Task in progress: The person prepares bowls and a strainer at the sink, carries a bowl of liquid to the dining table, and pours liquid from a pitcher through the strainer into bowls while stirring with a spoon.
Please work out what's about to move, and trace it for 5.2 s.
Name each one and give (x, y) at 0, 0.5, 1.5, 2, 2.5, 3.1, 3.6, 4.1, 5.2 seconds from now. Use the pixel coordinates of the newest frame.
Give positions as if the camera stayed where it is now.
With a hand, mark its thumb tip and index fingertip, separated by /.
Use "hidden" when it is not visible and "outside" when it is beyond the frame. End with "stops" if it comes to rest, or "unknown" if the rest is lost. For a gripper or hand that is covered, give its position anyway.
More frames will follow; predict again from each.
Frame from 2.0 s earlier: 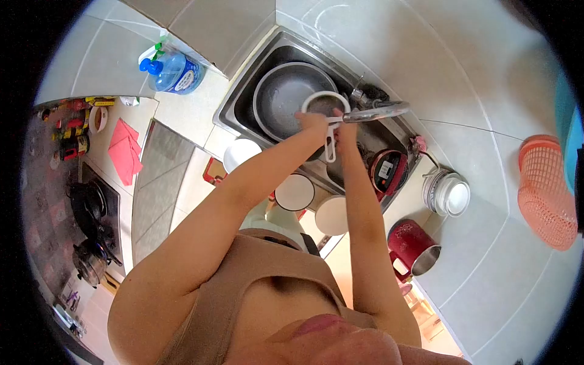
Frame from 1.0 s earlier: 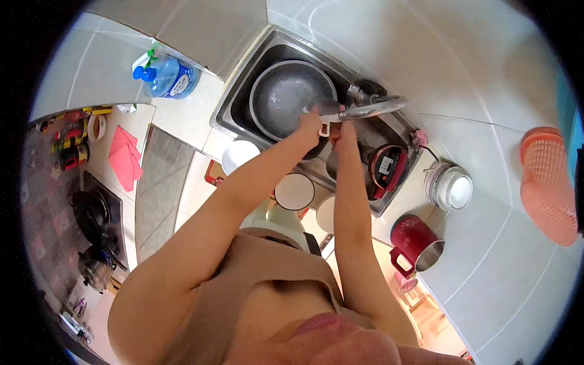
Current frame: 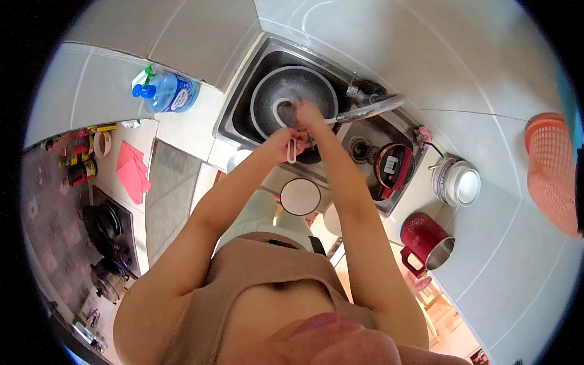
white-rimmed mesh strainer: (287, 114) (323, 114) (303, 67) (280, 90) (272, 78) (347, 127) (380, 178) (382, 182) (306, 169)
metal spoon: hidden hidden (313, 127) (315, 116) (315, 131) hidden hidden hidden (346, 196)
red pitcher with steel interior: (426, 241) (426, 241) (426, 241) (426, 241) (426, 241) (426, 241) (426, 241) (427, 236) (210, 264)
left hand: (302, 133)/(302, 133) (337, 117)/(342, 121) (286, 91)/(290, 65) (271, 98)/(274, 78) (271, 102)/(272, 96) (277, 137)/(269, 123) (418, 292)/(419, 274) (419, 269)/(416, 262) (213, 334)/(207, 322)
right hand: (294, 110)/(292, 107) (338, 84)/(345, 76) (318, 95)/(326, 89) (317, 115)/(323, 106) (311, 124)/(306, 129) (343, 154)/(347, 150) (373, 196)/(372, 193) (373, 204)/(372, 199) (335, 188)/(327, 188)

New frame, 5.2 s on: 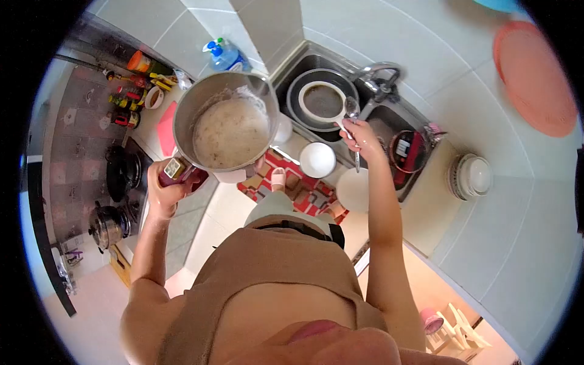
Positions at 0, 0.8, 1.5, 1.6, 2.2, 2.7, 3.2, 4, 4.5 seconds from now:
white-rimmed mesh strainer: (322, 102) (282, 115) (269, 131) (270, 131) (270, 131) (268, 129) (269, 129) (276, 127) (279, 116)
metal spoon: (355, 133) (289, 145) (281, 152) (282, 153) (283, 154) (282, 152) (282, 151) (285, 151) (285, 142)
red pitcher with steel interior: (225, 126) (223, 117) (227, 128) (228, 127) (226, 127) (224, 123) (223, 123) (226, 95) (231, 83)
left hand: (187, 186)/(189, 177) (183, 132)/(188, 128) (201, 132)/(202, 125) (202, 132)/(202, 126) (199, 131)/(203, 124) (197, 127)/(198, 120) (195, 125)/(195, 117) (190, 106)/(194, 104) (198, 102)/(200, 101)
right hand: (344, 122)/(338, 125) (282, 134)/(283, 137) (272, 150)/(273, 151) (273, 152)/(274, 152) (274, 153)/(274, 154) (273, 150)/(273, 152) (273, 149)/(273, 152) (279, 144)/(277, 149) (281, 132)/(280, 137)

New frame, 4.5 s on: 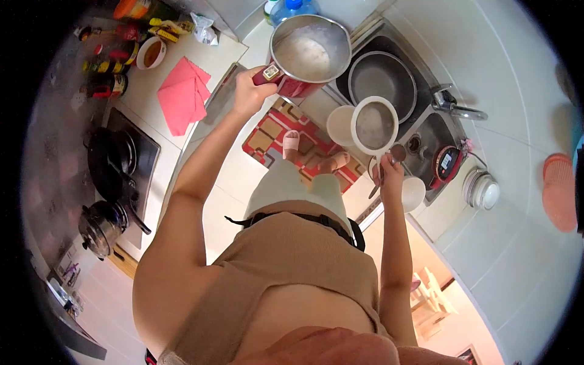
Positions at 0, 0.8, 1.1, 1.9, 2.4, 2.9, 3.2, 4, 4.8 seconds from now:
white-rimmed mesh strainer: (374, 125) (352, 126) (380, 155) (386, 165) stops
metal spoon: (388, 168) (370, 156) (388, 186) (397, 185) (403, 184) (392, 177) (395, 179) (412, 210) (442, 187)
red pitcher with steel interior: (308, 57) (287, 58) (284, 56) (288, 59) (293, 60) (288, 61) stops
small white bowl: (342, 125) (342, 125) (342, 125) (342, 125) (342, 125) (342, 125) (342, 125) (345, 124) (358, 156)
wide cream bowl: (412, 193) (412, 193) (412, 193) (412, 193) (412, 193) (412, 193) (412, 193) (411, 195) (424, 194)
left hand: (273, 86)/(273, 82) (257, 91)/(259, 87) (253, 88)/(255, 81) (257, 95)/(263, 87) (271, 96)/(264, 80) (262, 117)/(240, 104) (334, 128)/(326, 120) (342, 123)/(338, 119) (355, 157)/(351, 151)
right hand: (385, 155)/(381, 159) (363, 153)/(358, 157) (382, 182)/(377, 183) (387, 191)/(384, 191) (400, 189)/(404, 186) (391, 183)/(394, 179) (394, 188)/(397, 182) (407, 208)/(411, 216) (437, 200)/(437, 200)

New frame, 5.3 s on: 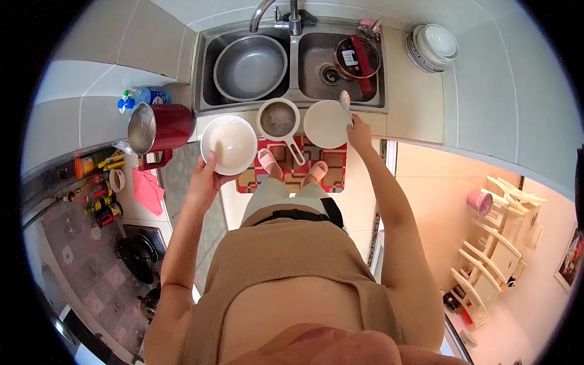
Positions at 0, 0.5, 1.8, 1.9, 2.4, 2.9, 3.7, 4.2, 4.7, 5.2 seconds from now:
small white bowl: (228, 144) (277, 145) (487, 226) (497, 229) (524, 230) (529, 234) (527, 227) (527, 228) hidden hidden
left hand: (211, 150)/(221, 147) (258, 150)/(264, 145) (490, 218)/(482, 214) (500, 222)/(493, 219) (526, 225)/(521, 224) (532, 230)/(528, 230) (529, 224)/(526, 224) (526, 228)/(521, 225) (500, 238)/(500, 237) (446, 262)/(449, 262)
right hand: (349, 125)/(351, 115) (355, 129)/(362, 122) (434, 243)/(433, 245) (454, 234)/(455, 233) (512, 237)/(516, 235) (504, 244)/(502, 246) (520, 228)/(516, 231) (518, 221)/(514, 223) (503, 211)/(498, 210) (463, 235)/(455, 231)

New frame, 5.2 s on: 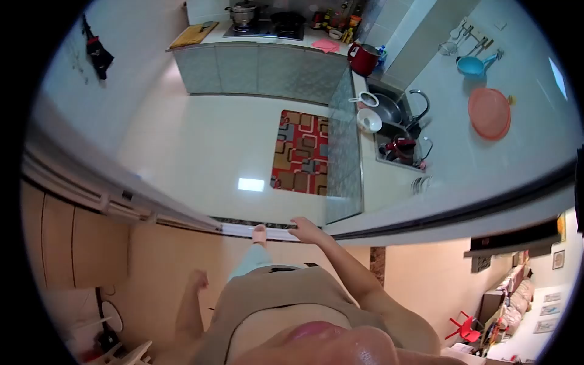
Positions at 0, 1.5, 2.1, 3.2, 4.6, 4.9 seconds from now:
white-rimmed mesh strainer: (369, 99) (367, 98) (367, 96) (372, 90) (375, 86) (374, 86)
red pitcher with steel interior: (363, 59) (370, 52) (371, 49) (373, 65) (379, 61) (379, 61)
left hand: (204, 269)/(203, 275) (356, 48)/(357, 50) (356, 41)/(357, 43) (365, 59)/(363, 59) (370, 56)/(369, 56) (370, 55)/(369, 54)
right hand: (289, 231)/(291, 221) (360, 99)/(359, 102) (361, 98)/(358, 101) (365, 94)/(365, 98) (367, 89)/(366, 94) (367, 89)/(366, 94)

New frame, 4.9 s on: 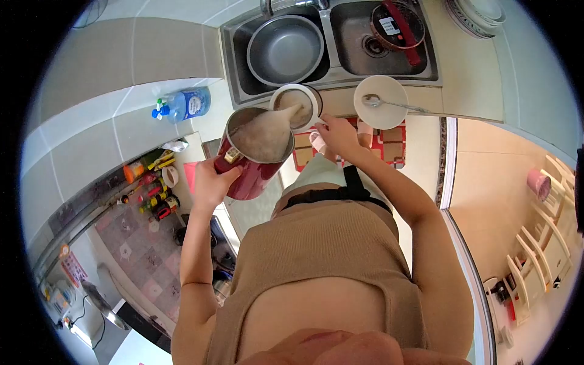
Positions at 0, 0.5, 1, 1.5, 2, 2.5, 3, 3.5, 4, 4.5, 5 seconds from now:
white-rimmed mesh strainer: (294, 109) (291, 108) (294, 110) (294, 110) (292, 109) (282, 105) (272, 103) (286, 106) (289, 108) (281, 109) (288, 106)
red pitcher with steel interior: (255, 149) (256, 150) (255, 150) (257, 147) (235, 141) (197, 137) (196, 125) (200, 123) stops
left hand: (237, 167)/(233, 167) (238, 170)/(234, 165) (237, 168)/(233, 167) (238, 169)/(233, 163) (209, 181)/(209, 167) (194, 172)/(191, 167) (195, 161)/(190, 154) (199, 159)/(190, 154) (292, 135)/(304, 136) (298, 132)/(305, 130) (300, 131)/(307, 132)
right hand: (317, 126)/(320, 119) (316, 126)/(321, 124) (318, 125)/(321, 122) (316, 127)/(321, 121) (317, 126)/(322, 118) (306, 126)/(314, 125) (295, 128)/(298, 136) (306, 127)/(309, 135) (317, 135)/(316, 135) (384, 139)/(384, 144) (409, 107)/(403, 104)

